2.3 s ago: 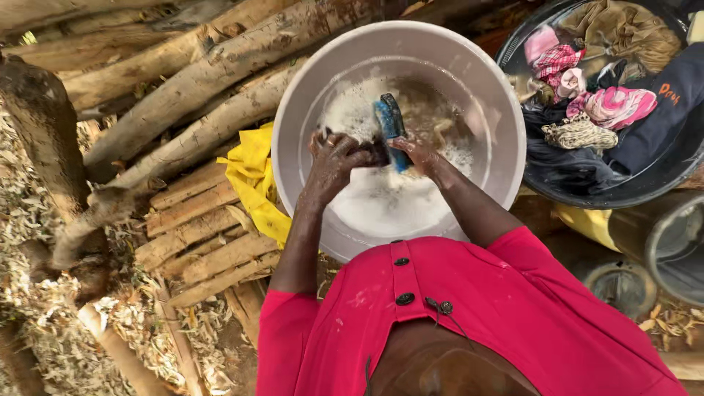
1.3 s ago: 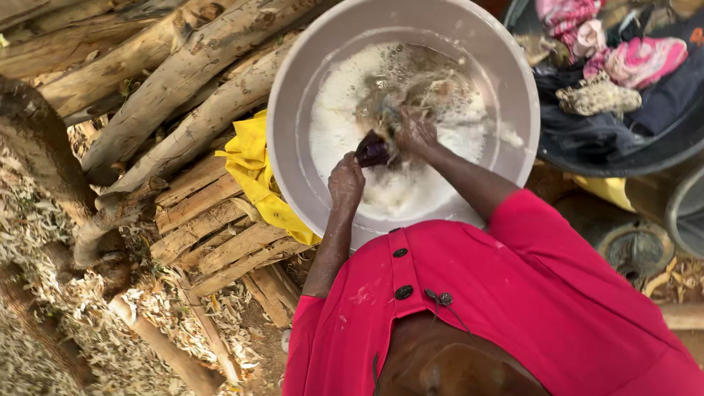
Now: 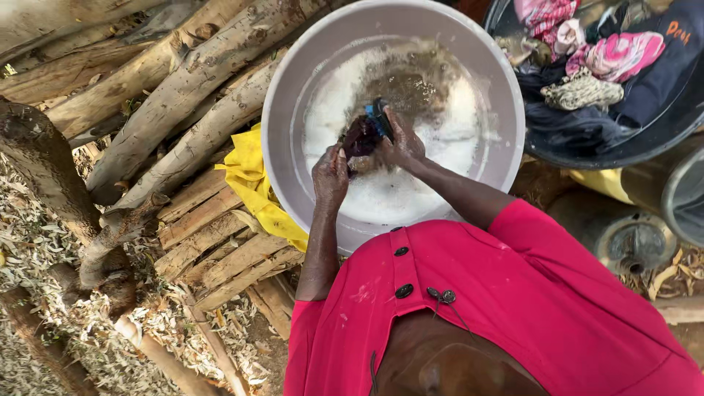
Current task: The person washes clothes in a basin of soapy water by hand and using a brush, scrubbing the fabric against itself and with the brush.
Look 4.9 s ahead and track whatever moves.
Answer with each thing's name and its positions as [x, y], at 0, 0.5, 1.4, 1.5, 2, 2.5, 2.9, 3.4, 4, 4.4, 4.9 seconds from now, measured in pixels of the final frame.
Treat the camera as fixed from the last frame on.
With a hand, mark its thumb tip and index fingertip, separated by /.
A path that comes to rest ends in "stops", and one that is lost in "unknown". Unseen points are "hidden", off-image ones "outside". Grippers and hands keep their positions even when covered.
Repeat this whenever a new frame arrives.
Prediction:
dark maroon garment: [361, 136] [387, 157] [414, 108] [476, 91] [599, 52] stops
beige cloth: hidden hidden hidden hidden hidden hidden [419, 127] [403, 128] [398, 124] [402, 151] [390, 137]
left hand: [342, 155]/[342, 144] [362, 175]/[371, 162] [393, 125]/[387, 102] [393, 124]/[386, 106] [394, 152]/[386, 142] [410, 167]/[415, 161] [382, 150]/[378, 144] [366, 124]/[370, 120] [354, 134]/[349, 132] [388, 161]/[377, 132] [367, 139]/[375, 130]
right hand: [382, 138]/[383, 113] [401, 157]/[389, 122] [416, 119]/[433, 90] [475, 96]/[509, 67] [443, 114]/[447, 91] [439, 120]/[437, 115] [419, 111]/[422, 103] [428, 111]/[428, 110] [408, 121]/[409, 104] [391, 149]/[390, 130] [411, 124]/[412, 101]

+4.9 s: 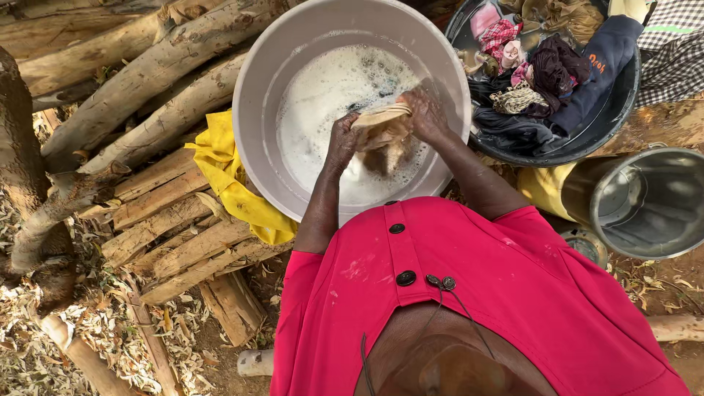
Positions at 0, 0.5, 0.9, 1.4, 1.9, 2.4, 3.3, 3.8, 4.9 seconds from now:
beige cloth: [382, 128] [376, 125] [374, 124] [378, 127] [383, 135] [403, 118] [383, 110] [355, 137] [355, 112]
left hand: [362, 122]/[369, 116] [352, 126]/[350, 114] [324, 128]/[319, 110] [357, 117]/[355, 116] [421, 158]/[427, 138] [451, 183]/[459, 168] [408, 149]/[409, 146] [313, 115]/[320, 114] [361, 130]/[352, 124]
right hand: [401, 119]/[403, 98] [393, 109]/[385, 106] [399, 107]/[399, 99] [397, 120]/[412, 106] [361, 147]/[351, 134] [377, 151]/[372, 133] [343, 117]/[336, 88] [363, 157]/[352, 134] [352, 102]/[349, 98]

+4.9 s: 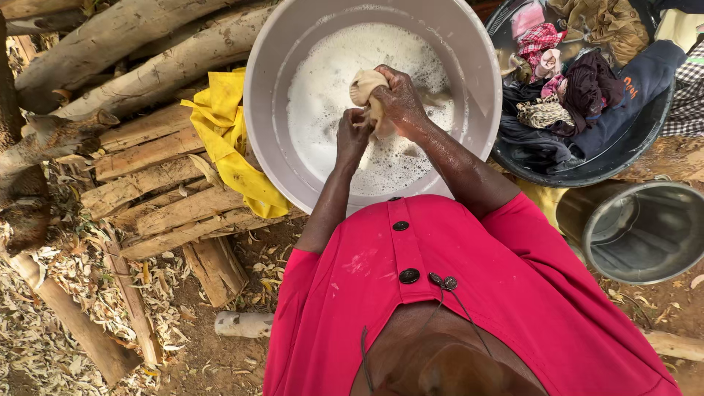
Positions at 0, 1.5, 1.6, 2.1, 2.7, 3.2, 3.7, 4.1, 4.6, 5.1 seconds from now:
beige cloth: [371, 99] [348, 114] [349, 116] [346, 117] [344, 137] [349, 122] [351, 110] [347, 114] [347, 113] [353, 117]
cream soap bar: hidden hidden hidden hidden hidden hidden hidden hidden [388, 136] [402, 127]
left hand: [374, 119]/[364, 110] [319, 132]/[317, 133] [317, 125]/[315, 125] [327, 108]/[318, 98] [337, 118]/[322, 111] [329, 100]/[327, 101] [334, 123]/[315, 107] [334, 123]/[316, 111] [337, 121]/[322, 110] [338, 113]/[326, 111]
right hand: [371, 89]/[368, 85] [390, 88]/[380, 60] [385, 87]/[371, 65] [389, 93]/[392, 80] [390, 99]/[394, 84] [377, 144]/[377, 132] [376, 162]/[376, 149] [380, 166]/[379, 153] [387, 136]/[380, 125] [400, 115]/[400, 110]

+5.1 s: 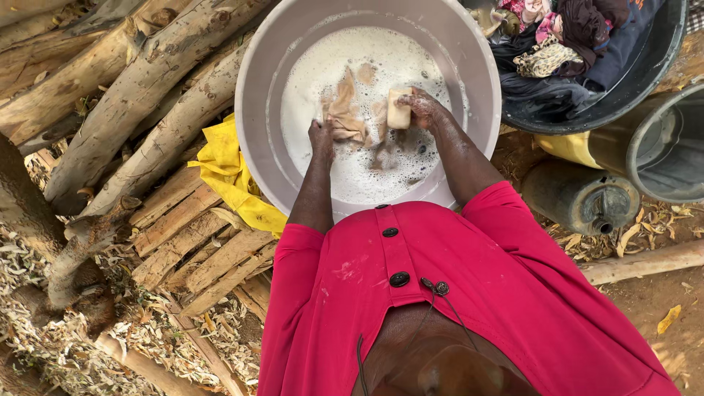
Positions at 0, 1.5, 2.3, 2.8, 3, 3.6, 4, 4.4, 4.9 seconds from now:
blue scrubbing brush: hidden hidden hidden hidden hidden [392, 84] [378, 94] [366, 104] [351, 117]
beige cloth: [349, 112] [339, 110] [356, 134] [361, 168] [368, 173] [335, 131] [332, 122] [320, 127] [322, 127]
cream soap bar: [399, 108] [558, 48] stops
left hand: [333, 116]/[321, 116] [317, 107]/[306, 99] [347, 146]/[346, 134] [372, 186]/[376, 176] [370, 169]/[368, 162] [327, 136]/[315, 121] [326, 137]/[323, 134] [333, 125]/[312, 128] [301, 128]/[308, 136]
right hand: [394, 97]/[393, 89] [403, 121]/[406, 120] [361, 144]/[366, 145] [319, 94]/[329, 92] [324, 112]/[331, 107] [385, 87]/[391, 74] [382, 100]/[391, 77] [378, 105]/[383, 84] [343, 123]/[350, 100]

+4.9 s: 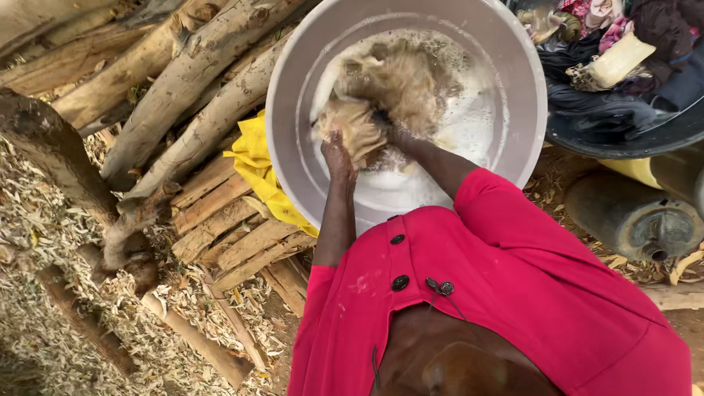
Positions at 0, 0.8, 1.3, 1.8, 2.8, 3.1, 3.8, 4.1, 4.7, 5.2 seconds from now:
blue scrubbing brush: [382, 119] [350, 123] [366, 107] [376, 117] [376, 113] [352, 107] [408, 101] [401, 88] hidden hidden
beige cloth: [352, 128] [337, 136] [355, 138] [353, 141] [338, 146] [337, 156] [387, 138] [371, 112] [369, 129] [367, 131]
left hand: [332, 127]/[338, 135] [333, 132]/[337, 135] [346, 141]/[348, 138] [337, 134]/[340, 131] [317, 149]/[322, 140] [324, 149]/[326, 146] [388, 185]/[389, 174] [370, 123]/[371, 107] [357, 127]/[357, 119] [343, 124]/[341, 119]
right hand: [373, 125]/[383, 103] [363, 140]/[356, 109] [364, 124]/[364, 104] [372, 129]/[375, 110] [377, 127]/[376, 104] [368, 128]/[364, 103] [410, 95]/[398, 93] [401, 95]/[393, 83] [390, 115]/[396, 86] [384, 109]/[382, 108]

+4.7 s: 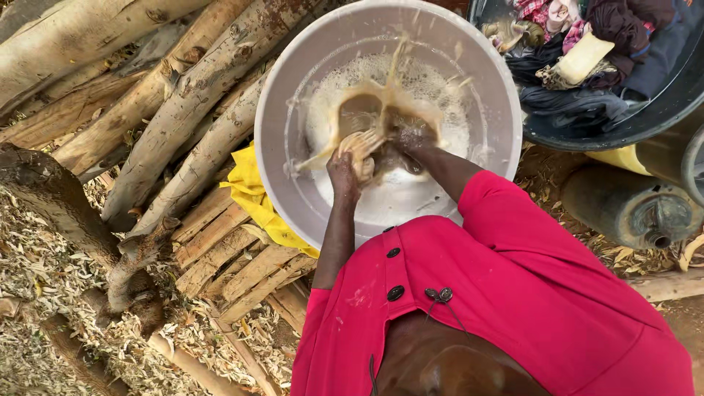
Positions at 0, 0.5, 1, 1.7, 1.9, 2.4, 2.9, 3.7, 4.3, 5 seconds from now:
blue scrubbing brush: hidden hidden [366, 131] [400, 87] [396, 90] [370, 115] [354, 128] [386, 114] [387, 113] [379, 114]
beige cloth: [360, 150] [357, 152] [348, 156] [369, 114] [374, 121] [363, 151] [381, 109] [366, 137] [372, 136] [375, 149]
left hand: [348, 149]/[348, 142] [334, 148]/[332, 144] [336, 158]/[332, 155] [377, 144]/[364, 125] [371, 147]/[356, 131] [361, 169]/[353, 155] [362, 175]/[367, 156] [360, 166]/[352, 149] [381, 162]/[378, 149] [367, 172]/[363, 150]
right hand: [379, 134]/[382, 106] [372, 130]/[370, 128] [367, 137]/[371, 126] [405, 90]/[380, 75] [388, 111]/[408, 75] [375, 139]/[369, 120] [370, 139]/[370, 115] [382, 131]/[389, 117] [387, 127]/[387, 101] [381, 152]/[382, 127]

